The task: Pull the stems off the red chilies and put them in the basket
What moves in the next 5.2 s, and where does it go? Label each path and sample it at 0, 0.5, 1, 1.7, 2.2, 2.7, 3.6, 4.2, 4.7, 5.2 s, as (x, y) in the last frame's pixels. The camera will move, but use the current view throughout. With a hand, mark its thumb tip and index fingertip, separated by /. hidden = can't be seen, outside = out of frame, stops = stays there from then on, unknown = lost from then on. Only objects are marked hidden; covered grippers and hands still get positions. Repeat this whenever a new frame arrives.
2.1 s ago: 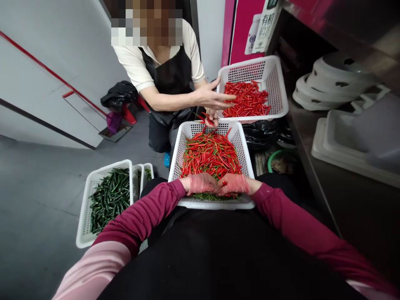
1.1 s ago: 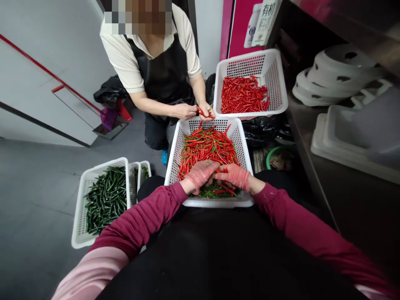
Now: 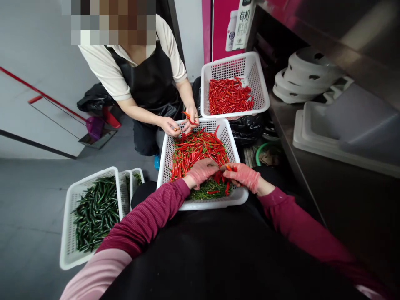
bunch of red chilies: (232, 169) (226, 181) (213, 191) (215, 178) (221, 180) (223, 183) (242, 167) (225, 176) (242, 166) (222, 180)
left hand: (220, 171)/(219, 173) (204, 173)/(206, 172) (213, 181)/(215, 182) (210, 170)/(205, 180) (206, 166)/(201, 173) (206, 173)/(201, 179) (208, 183)/(212, 176) (216, 167)/(212, 178) (213, 163)/(213, 163) (213, 175)/(207, 182)
right hand: (222, 174)/(221, 171) (220, 187)/(221, 187) (214, 194)/(212, 192) (209, 183)/(211, 180) (212, 176)/(212, 178) (214, 175)/(210, 177) (233, 163)/(231, 165) (218, 183)/(218, 179) (235, 164)/(234, 162) (212, 187)/(215, 183)

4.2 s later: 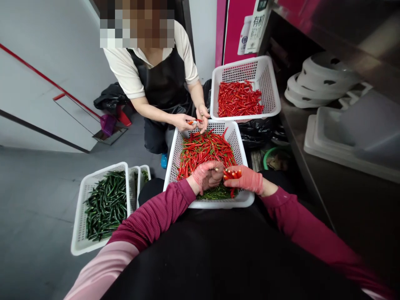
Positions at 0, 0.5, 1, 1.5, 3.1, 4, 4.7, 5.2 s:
bunch of red chilies: (232, 176) (250, 168) (229, 179) (248, 169) hidden hidden hidden hidden
bunch of red chilies: hidden hidden hidden hidden hidden (231, 173) (243, 167) (237, 173)
left hand: (224, 167)/(219, 177) (220, 163)/(220, 164) (220, 174)/(214, 181) (215, 171)/(209, 168) (214, 176)/(214, 176) (221, 178)/(218, 193) (228, 175)/(221, 175) (226, 173)/(221, 173)
right hand: (225, 183)/(225, 178) (243, 165)/(242, 163) (219, 186)/(222, 182) (239, 164)/(239, 167) (244, 113)/(247, 111) (233, 174)/(232, 172) (235, 168)/(234, 168) (233, 173)/(232, 173)

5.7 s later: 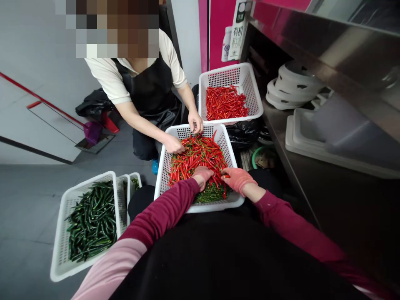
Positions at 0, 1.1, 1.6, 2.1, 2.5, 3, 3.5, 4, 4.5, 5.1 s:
bunch of red chilies: (226, 176) (223, 167) (213, 177) (219, 174) (233, 174) (216, 178) (252, 168) (220, 177) (256, 169) (222, 180)
right hand: (220, 178)/(219, 175) (219, 163)/(218, 166) (208, 182)/(208, 179) (212, 170)/(216, 175) (226, 165)/(222, 166) (207, 184)/(214, 187) (248, 156)/(245, 157) (213, 181)/(217, 179) (247, 160)/(247, 161) (212, 184)/(217, 185)

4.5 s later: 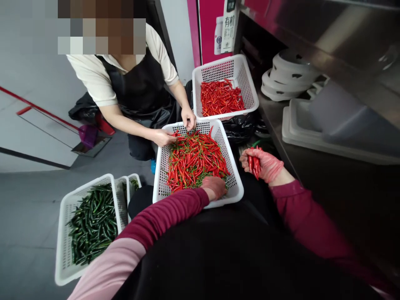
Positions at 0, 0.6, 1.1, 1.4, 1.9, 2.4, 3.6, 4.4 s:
bunch of red chilies: (254, 164) (220, 176) (247, 169) (251, 166) (236, 170) (212, 180) (209, 181) (218, 191)
left hand: (226, 189)/(219, 186) (213, 182)/(210, 189) (207, 188)/(210, 181) (212, 186)/(221, 180) (208, 173)/(207, 175) (204, 170)/(205, 179) (199, 171)/(197, 178) (209, 183)/(204, 192)
right hand: (245, 155)/(244, 156) (210, 181)/(215, 182) (235, 167)/(238, 168) (244, 157)/(242, 156) (225, 168)/(229, 169) (201, 182)/(207, 180) (206, 186)/(206, 184) (215, 196)/(215, 194)

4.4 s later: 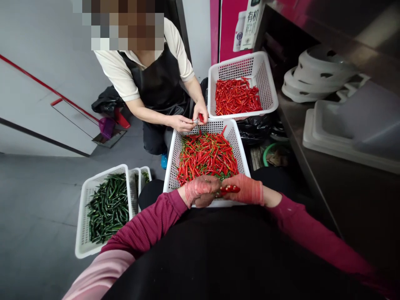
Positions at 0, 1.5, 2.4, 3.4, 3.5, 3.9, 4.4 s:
bunch of red chilies: (228, 190) (229, 170) (233, 174) (253, 168) (244, 174) (250, 168) (232, 176)
left hand: (220, 182)/(214, 189) (211, 178)/(210, 178) (223, 173)/(218, 173) (230, 178)/(230, 180) (227, 171)/(227, 173) (220, 169)/(223, 165) (227, 181)/(219, 181)
right hand: (224, 195)/(224, 193) (221, 175)/(221, 168) (225, 173)/(227, 167) (245, 164)/(244, 160) (237, 171)/(236, 166) (241, 164)/(243, 162) (234, 183)/(230, 177)

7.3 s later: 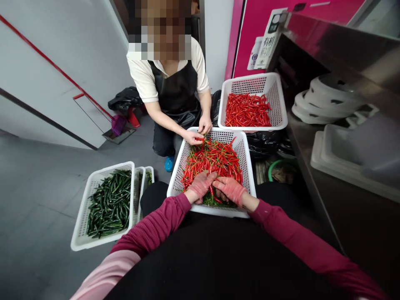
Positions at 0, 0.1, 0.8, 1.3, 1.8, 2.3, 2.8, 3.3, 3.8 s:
bunch of red chilies: (211, 188) (211, 190) (204, 194) (211, 195) (219, 186) (230, 197) (232, 193) (258, 184) (242, 192)
left hand: (216, 173)/(213, 181) (217, 173)/(212, 184) (218, 181)/(212, 190) (221, 199)/(220, 199) (227, 188)/(222, 194) (224, 169)/(227, 176) (228, 187)/(219, 195) (219, 203)/(218, 202) (226, 170)/(221, 170)
right hand: (212, 183)/(214, 188) (214, 183)/(216, 188) (221, 183)/(221, 188) (225, 182)/(226, 189) (224, 172)/(226, 177) (216, 181)/(220, 185) (224, 172)/(223, 181) (251, 168)/(250, 168) (228, 180)/(233, 183)

